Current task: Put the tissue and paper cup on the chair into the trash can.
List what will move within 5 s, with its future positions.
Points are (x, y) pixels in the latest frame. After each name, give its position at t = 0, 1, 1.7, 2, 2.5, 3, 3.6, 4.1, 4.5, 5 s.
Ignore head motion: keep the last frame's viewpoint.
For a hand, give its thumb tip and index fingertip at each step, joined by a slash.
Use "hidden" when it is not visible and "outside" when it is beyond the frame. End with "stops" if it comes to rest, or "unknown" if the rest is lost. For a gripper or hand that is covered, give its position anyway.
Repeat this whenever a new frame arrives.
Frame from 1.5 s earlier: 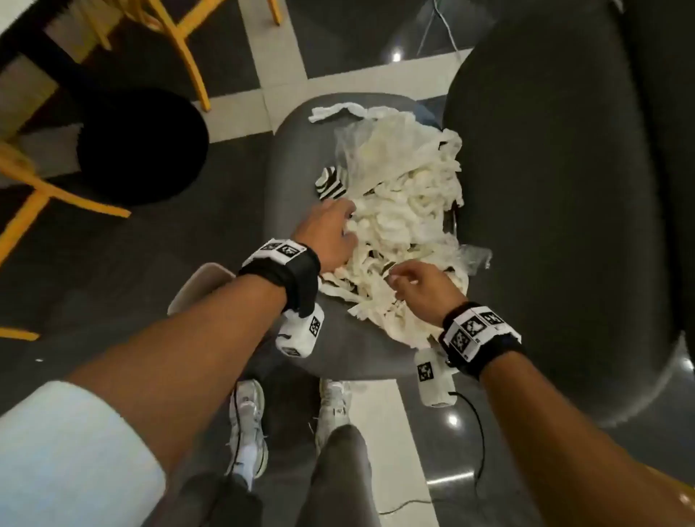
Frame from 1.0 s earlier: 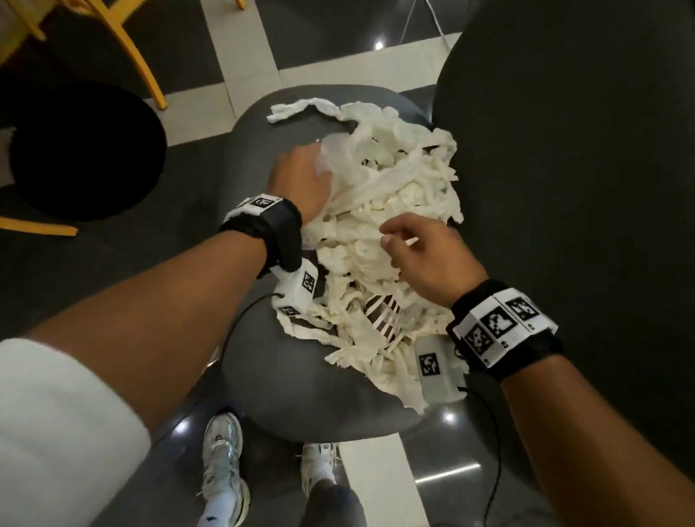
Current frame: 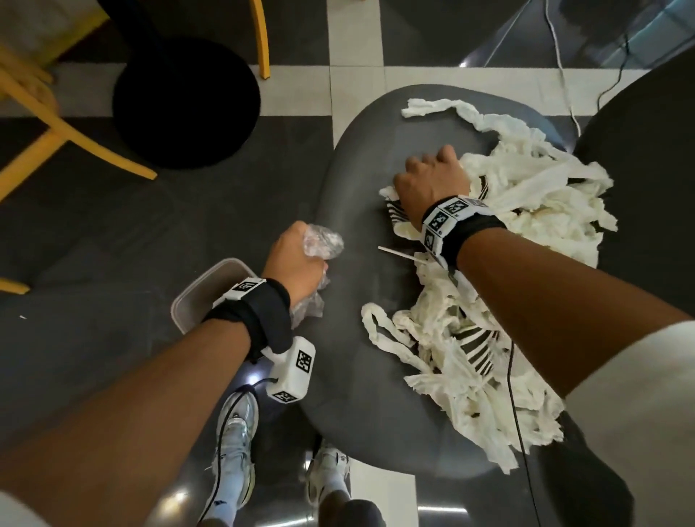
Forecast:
crumpled clear plastic bag: (317, 259) (208, 322) (174, 371) (220, 324) (246, 306) (246, 306) (246, 306) (246, 306) hidden hidden
pair of striped paper cups: (400, 212) (316, 259) (115, 312) (221, 299) (224, 312) (253, 347) hidden hidden hidden hidden
wad of white tissue: (451, 380) (451, 380) (451, 380) (451, 380) (451, 380) (416, 355) (394, 368) (409, 387) (364, 338) (291, 311)
left hand: (322, 262)/(316, 245) (202, 317)/(206, 306) (149, 342)/(124, 340) (184, 305)/(194, 306) (199, 305)/(203, 291) (388, 351)/(405, 307) (336, 303)/(325, 301) (374, 375)/(382, 344) (340, 325)/(340, 299) (283, 333)/(287, 331)
right hand: (407, 186)/(406, 185) (338, 236)/(345, 239) (142, 296)/(143, 298) (240, 287)/(243, 287) (237, 317)/(238, 293) (421, 326)/(407, 320) (481, 360)/(469, 324) (417, 362)/(418, 347) (401, 400)/(388, 345) (299, 323)/(303, 310)

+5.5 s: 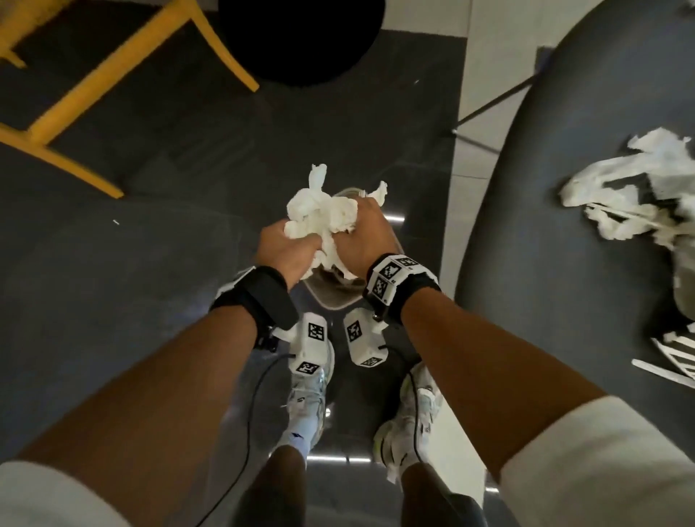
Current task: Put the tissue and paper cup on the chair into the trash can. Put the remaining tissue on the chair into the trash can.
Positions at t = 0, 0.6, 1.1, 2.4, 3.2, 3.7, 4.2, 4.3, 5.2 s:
striped paper cup: (679, 350) (679, 350) (679, 350) outside (605, 260) (341, 244) (345, 233) hidden hidden
wad of white tissue: (323, 217) (341, 239) (371, 242) stops
white plastic utensil: (662, 373) (662, 373) (662, 373) (633, 320) (664, 267) (392, 248) hidden hidden hidden
white plastic fork: (624, 215) (624, 215) (624, 215) (624, 215) (624, 215) (624, 215) (624, 215) (624, 215) (675, 161)
left hand: (322, 241)/(319, 230) (323, 253)/(318, 230) (508, 258)/(516, 252) (664, 334)/(667, 322) (598, 255)/(614, 245) (342, 243)/(331, 237) (332, 243)/(333, 241) (370, 223)/(380, 217) (667, 141)/(637, 168)
right hand: (327, 221)/(326, 223) (351, 249)/(357, 224) (568, 292)/(542, 279) outside outside (396, 284)/(397, 283) (403, 270)/(392, 277) (464, 261)/(454, 270) outside

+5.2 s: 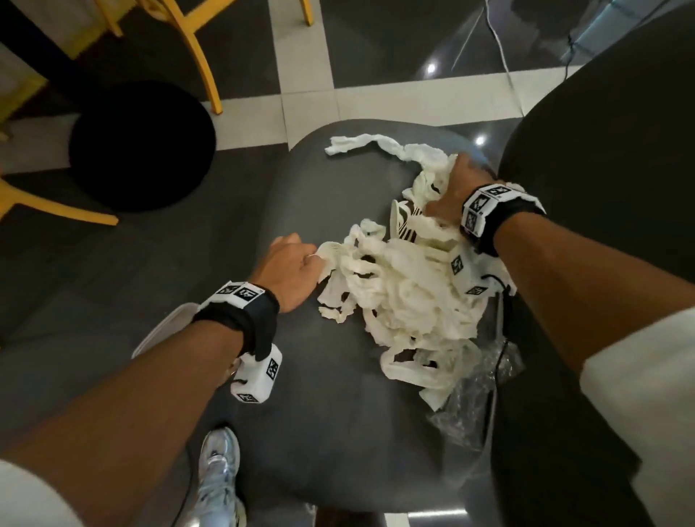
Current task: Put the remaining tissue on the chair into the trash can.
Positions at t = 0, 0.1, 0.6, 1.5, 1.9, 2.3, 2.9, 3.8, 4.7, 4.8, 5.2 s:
bunch of white tissue strips: (431, 174) (425, 174) (315, 176) (311, 187) (251, 253) (227, 302) (168, 328) (175, 349) (178, 343) (178, 343) (173, 347)
small beige trash can: (168, 331) (168, 331) (168, 331) (168, 331) (168, 331) (168, 331) (168, 331) (168, 331) (181, 360) stops
white plastic fork: (318, 269) (318, 266) (248, 260) hidden hidden hidden hidden hidden hidden hidden hidden
left hand: (312, 257)/(304, 277) (319, 255)/(301, 283) (274, 295)/(271, 295) (273, 294)/(271, 282) (269, 295)/(269, 264) (184, 317)/(197, 315) (92, 340)/(105, 351) (141, 373)/(138, 357) (152, 360)/(152, 347) (150, 359)/(145, 338) (144, 360)/(149, 334)
right hand: (423, 209)/(455, 169) (429, 202)/(445, 183) (309, 193)/(320, 183) (317, 197)/(329, 188) (236, 263)/(243, 281) (279, 336)/(287, 254) (376, 289)/(379, 273) (212, 336)/(219, 336) (208, 325)/(231, 311) (216, 325)/(232, 315) (180, 314)/(169, 307)

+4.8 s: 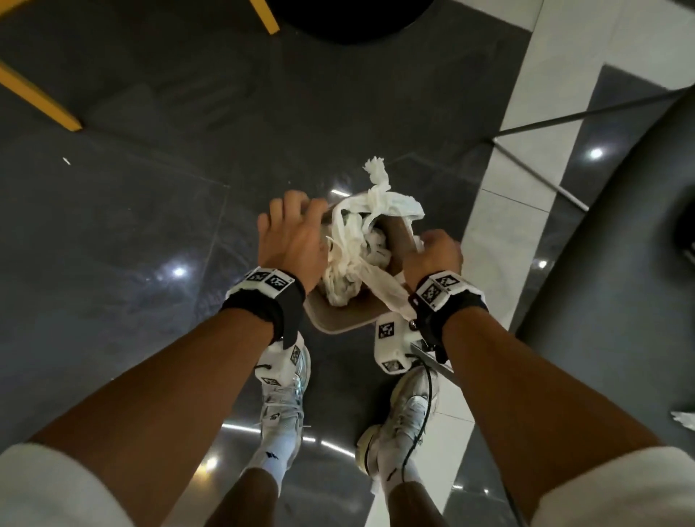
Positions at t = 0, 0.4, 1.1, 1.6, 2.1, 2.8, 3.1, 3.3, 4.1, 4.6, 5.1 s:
bunch of white tissue strips: (361, 241) (347, 242) (300, 228) (309, 215) (310, 212) (306, 223) (322, 227) (328, 237) stops
small beige trash can: (356, 263) (346, 265) (302, 224) (314, 209) (312, 209) (312, 219) (337, 236) (333, 240) (340, 241) stops
white plastic fork: hidden hidden (270, 254) (277, 238) (273, 232) (278, 249) hidden hidden hidden hidden hidden
white tissue scrap: hidden hidden hidden hidden (393, 242) (317, 132) hidden hidden hidden hidden hidden
left hand: (317, 244)/(320, 212) (300, 240)/(316, 208) (240, 232)/(243, 198) (249, 206)/(249, 171) (241, 204)/(247, 166) (266, 218)/(265, 195) (268, 249)/(273, 221) (284, 245)/(276, 212) outside outside outside
right hand: (408, 240)/(424, 235) (377, 202)/(363, 185) (363, 199)/(362, 182) (377, 252)/(383, 247) (393, 244)/(389, 239) (332, 179)/(327, 170) (308, 265)/(313, 239) (339, 262)/(348, 228) outside outside outside

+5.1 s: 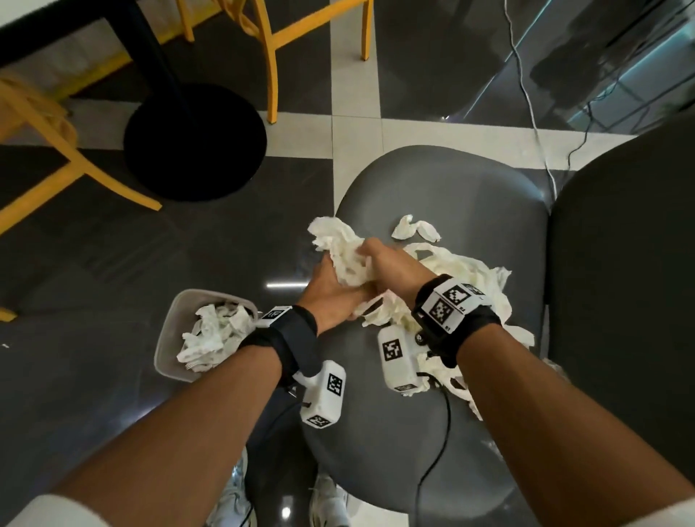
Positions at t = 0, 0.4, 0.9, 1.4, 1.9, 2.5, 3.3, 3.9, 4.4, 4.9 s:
striped paper cup: hidden hidden hidden (188, 372) (194, 340) (191, 329) (191, 329) (191, 329) hidden hidden
small bunch of white tissue: (343, 250) (317, 247) (153, 272) (195, 323) (210, 323) (215, 317) stops
large wad of white tissue: (462, 283) (462, 283) (462, 283) (462, 283) (462, 283) (462, 283) (447, 303) (454, 305) (392, 307) (330, 319)
left hand: (383, 284)/(370, 254) (321, 263)/(324, 260) (147, 279)/(141, 269) (185, 345)/(187, 325) (211, 351)/(188, 316) (398, 321)/(400, 282) (403, 285)/(418, 284) (402, 334)/(394, 330) (400, 277)/(386, 296) (318, 282)/(330, 279)
right hand: (353, 249)/(350, 269) (376, 316)/(379, 261) (417, 333)/(429, 301) (219, 321)/(216, 303) (219, 354)/(219, 340) (448, 269)/(438, 260) (526, 289)/(535, 286) (501, 250)/(494, 265) (437, 318)/(428, 296) (331, 332)/(334, 327)

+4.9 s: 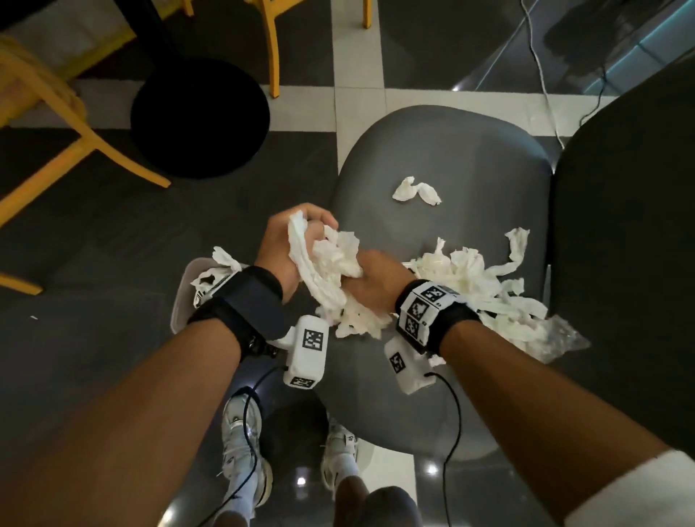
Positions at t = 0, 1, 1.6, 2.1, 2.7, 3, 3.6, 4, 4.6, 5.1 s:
large wad of white tissue: (335, 272) (169, 284) (188, 299) (221, 292) (227, 293) (227, 293) (227, 293) (227, 293) hidden hidden
looped clump of white tissue: (467, 280) (467, 280) (467, 280) (467, 280) (467, 280) (467, 280) (447, 281) (411, 253) (292, 222) (175, 256)
left hand: (321, 230)/(332, 229) (157, 273)/(164, 268) (192, 303)/(191, 305) (231, 327)/(216, 296) (212, 308)/(206, 270) (376, 310)/(387, 234) (380, 289)/(385, 281) (349, 272)/(347, 266) (268, 252)/(267, 246) (217, 272)/(220, 269)
right hand: (335, 282)/(338, 279) (283, 208)/(300, 220) (190, 258)/(192, 263) (219, 313)/(226, 300) (250, 289)/(247, 283) (399, 247)/(386, 249) (437, 298)/(436, 264) (471, 264)/(476, 241) (354, 247)/(365, 225) (279, 258)/(276, 256)

